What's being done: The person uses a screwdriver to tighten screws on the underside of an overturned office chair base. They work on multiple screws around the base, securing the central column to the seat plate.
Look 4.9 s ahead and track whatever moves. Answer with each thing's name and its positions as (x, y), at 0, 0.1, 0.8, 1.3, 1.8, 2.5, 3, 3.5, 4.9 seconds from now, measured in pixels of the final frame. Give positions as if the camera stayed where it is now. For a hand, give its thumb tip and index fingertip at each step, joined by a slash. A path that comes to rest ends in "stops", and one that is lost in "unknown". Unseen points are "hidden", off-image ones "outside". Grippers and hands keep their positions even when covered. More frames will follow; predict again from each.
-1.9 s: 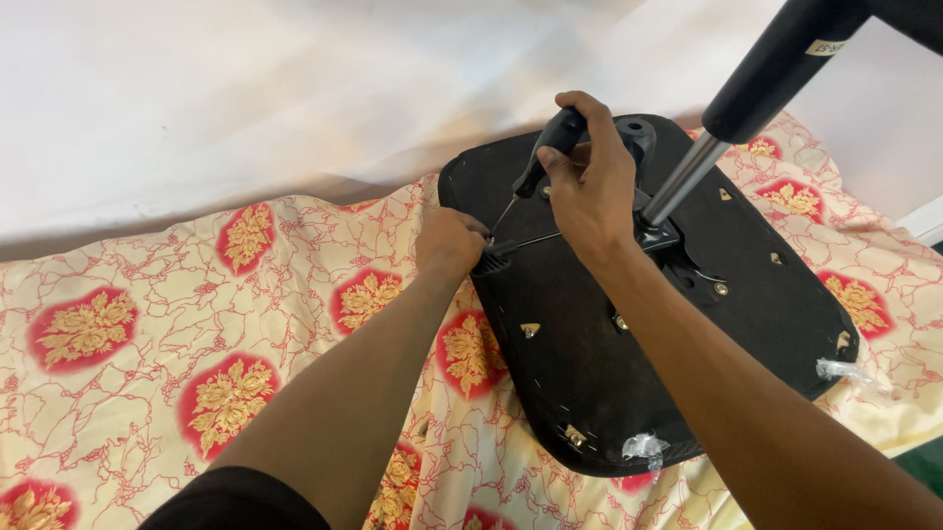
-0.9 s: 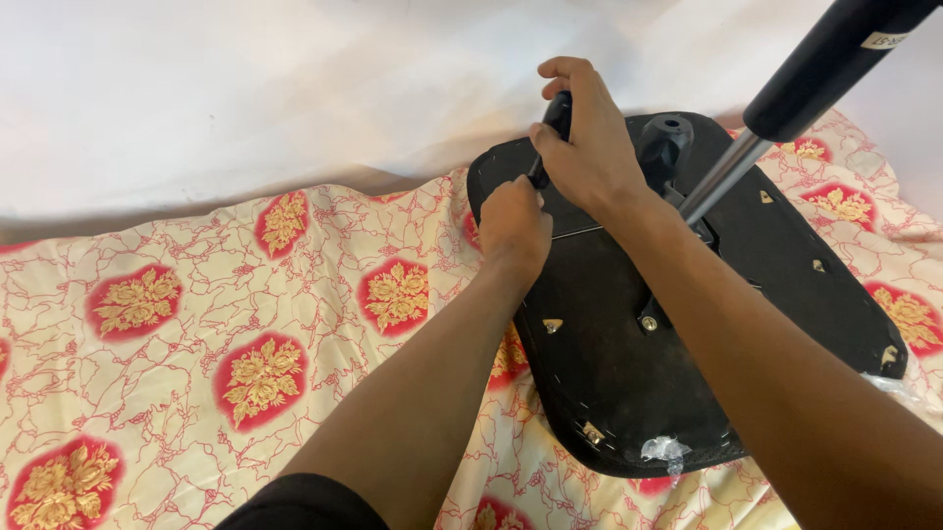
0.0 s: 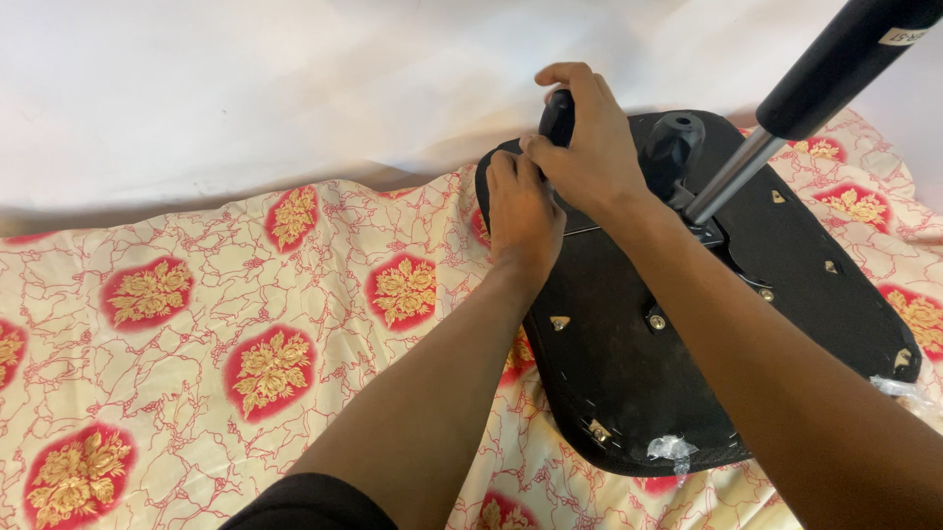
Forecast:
right hand: (529, 137)/(545, 78) (546, 145)/(527, 93) (524, 143)/(576, 121) (554, 154)/(545, 102) (520, 134)/(572, 104) (529, 150)/(554, 99) (539, 143)/(561, 85) (521, 142)/(576, 123) (527, 151)/(559, 111)

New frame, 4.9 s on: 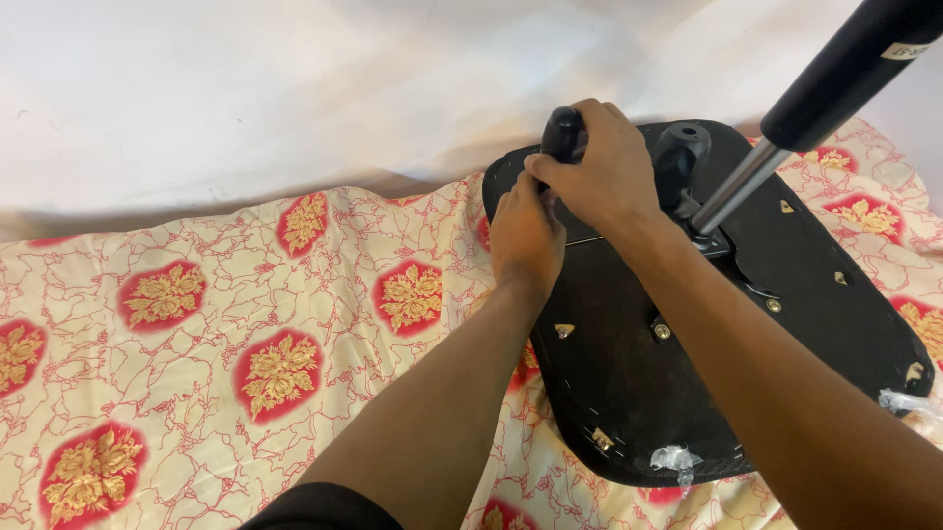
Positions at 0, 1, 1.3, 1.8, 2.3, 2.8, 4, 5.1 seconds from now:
left hand: (553, 193)/(544, 180) (553, 196)/(542, 173) (556, 192)/(528, 174) (561, 197)/(539, 186) (560, 205)/(518, 168) (552, 202)/(542, 191) (557, 196)/(530, 168) (550, 196)/(536, 185)
right hand: (532, 161)/(565, 121) (557, 168)/(547, 113) (524, 159)/(557, 114) (540, 172)/(544, 107) (516, 164)/(549, 140) (525, 156)/(539, 98) (529, 154)/(575, 106) (526, 150)/(556, 104)

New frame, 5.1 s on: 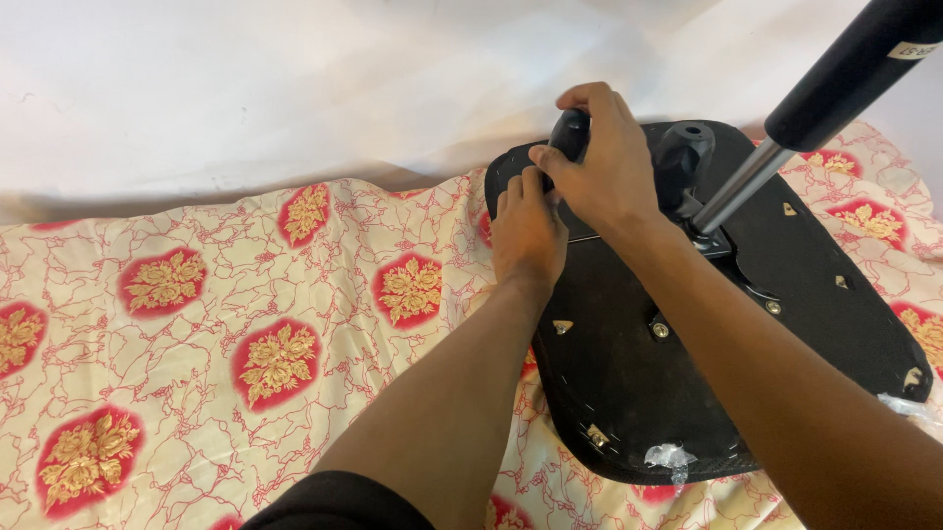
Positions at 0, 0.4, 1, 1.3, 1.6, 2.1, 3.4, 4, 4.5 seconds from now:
black-handled screwdriver: (560, 150) (562, 147) (562, 149) (561, 153) (551, 149) (559, 153) (544, 161) (562, 145) (554, 145)
left hand: (557, 193)/(542, 182) (563, 196)/(539, 174) (566, 194)/(540, 169) (559, 199)/(545, 183) (549, 196)/(537, 169) (559, 194)/(545, 181) (537, 204)/(533, 202) (571, 200)/(544, 162) (557, 193)/(542, 167)
right hand: (533, 145)/(565, 99) (538, 148)/(568, 112) (539, 149)/(563, 115) (538, 142)/(569, 142) (545, 161)/(531, 118) (530, 152)/(552, 120) (504, 128)/(551, 126) (540, 139)/(583, 117) (546, 152)/(540, 125)

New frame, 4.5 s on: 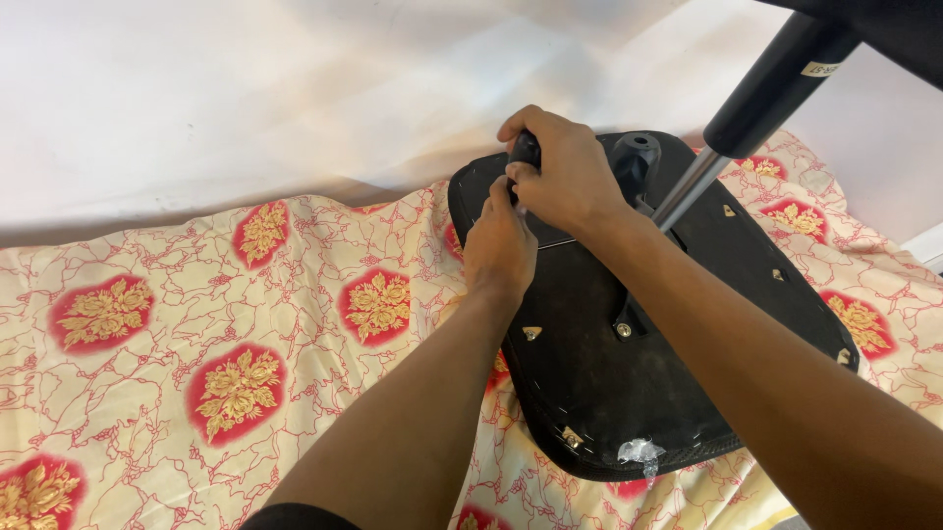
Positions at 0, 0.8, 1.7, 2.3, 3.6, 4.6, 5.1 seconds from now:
right hand: (514, 170)/(507, 144) (500, 162)/(518, 122) (505, 175)/(511, 140) (504, 164)/(510, 145) (513, 170)/(513, 138) (505, 166)/(538, 138) (506, 169)/(554, 148)

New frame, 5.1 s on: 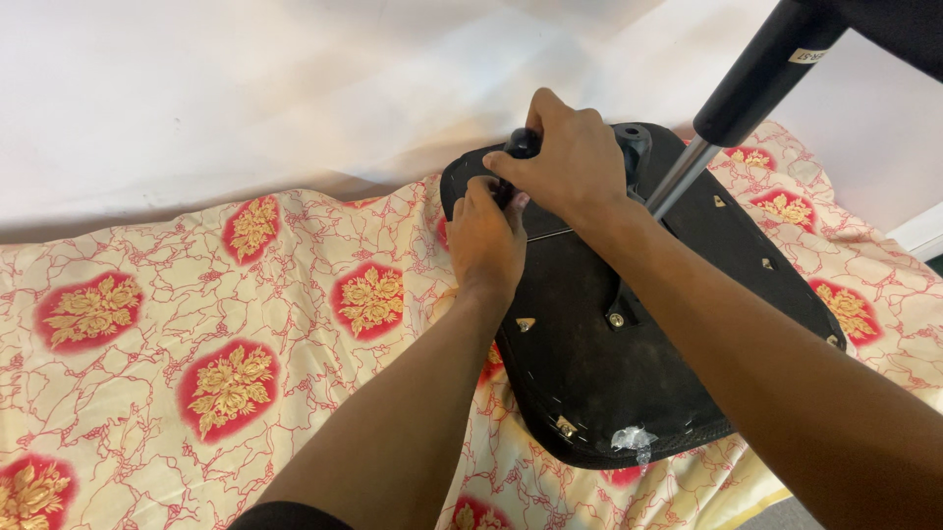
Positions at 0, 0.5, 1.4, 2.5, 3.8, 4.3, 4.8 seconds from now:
left hand: (523, 196)/(498, 192) (514, 199)/(488, 179) (517, 204)/(505, 189) (517, 204)/(500, 187) (500, 215)/(475, 168) (518, 206)/(489, 168) (514, 200)/(500, 181)
right hand: (490, 161)/(538, 139) (484, 160)/(509, 130) (503, 166)/(546, 146) (489, 150)/(539, 147) (488, 156)/(536, 140) (492, 168)/(500, 130) (482, 166)/(528, 141)

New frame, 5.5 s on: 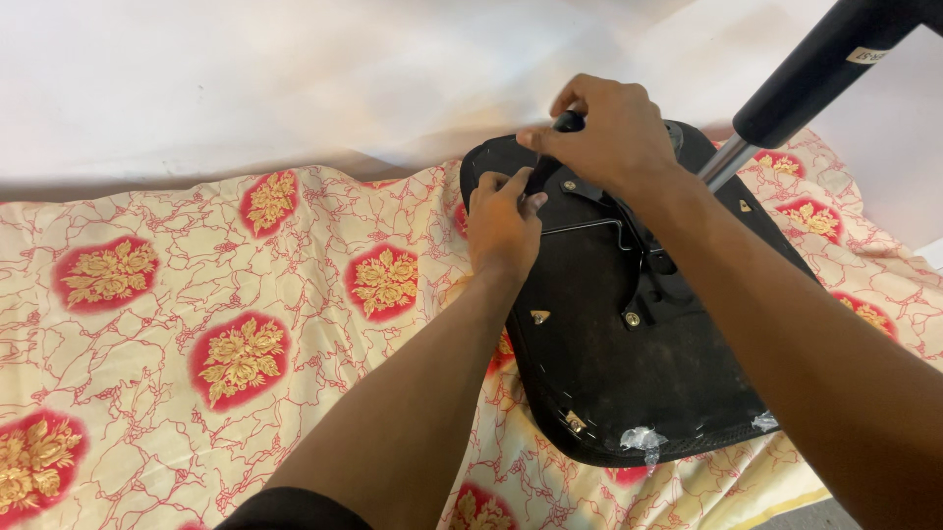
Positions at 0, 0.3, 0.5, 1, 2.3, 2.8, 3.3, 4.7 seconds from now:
left hand: (540, 197)/(528, 172) (539, 210)/(508, 155) (527, 212)/(509, 162) (545, 186)/(531, 168) (525, 201)/(520, 163) (542, 201)/(517, 167) (529, 187)/(522, 161) (532, 194)/(521, 174)
right hand: (519, 140)/(561, 116) (529, 150)/(533, 109) (522, 149)/(556, 123) (514, 141)/(546, 125) (538, 158)/(537, 124) (509, 139)/(562, 114) (533, 160)/(533, 124) (506, 156)/(549, 140)

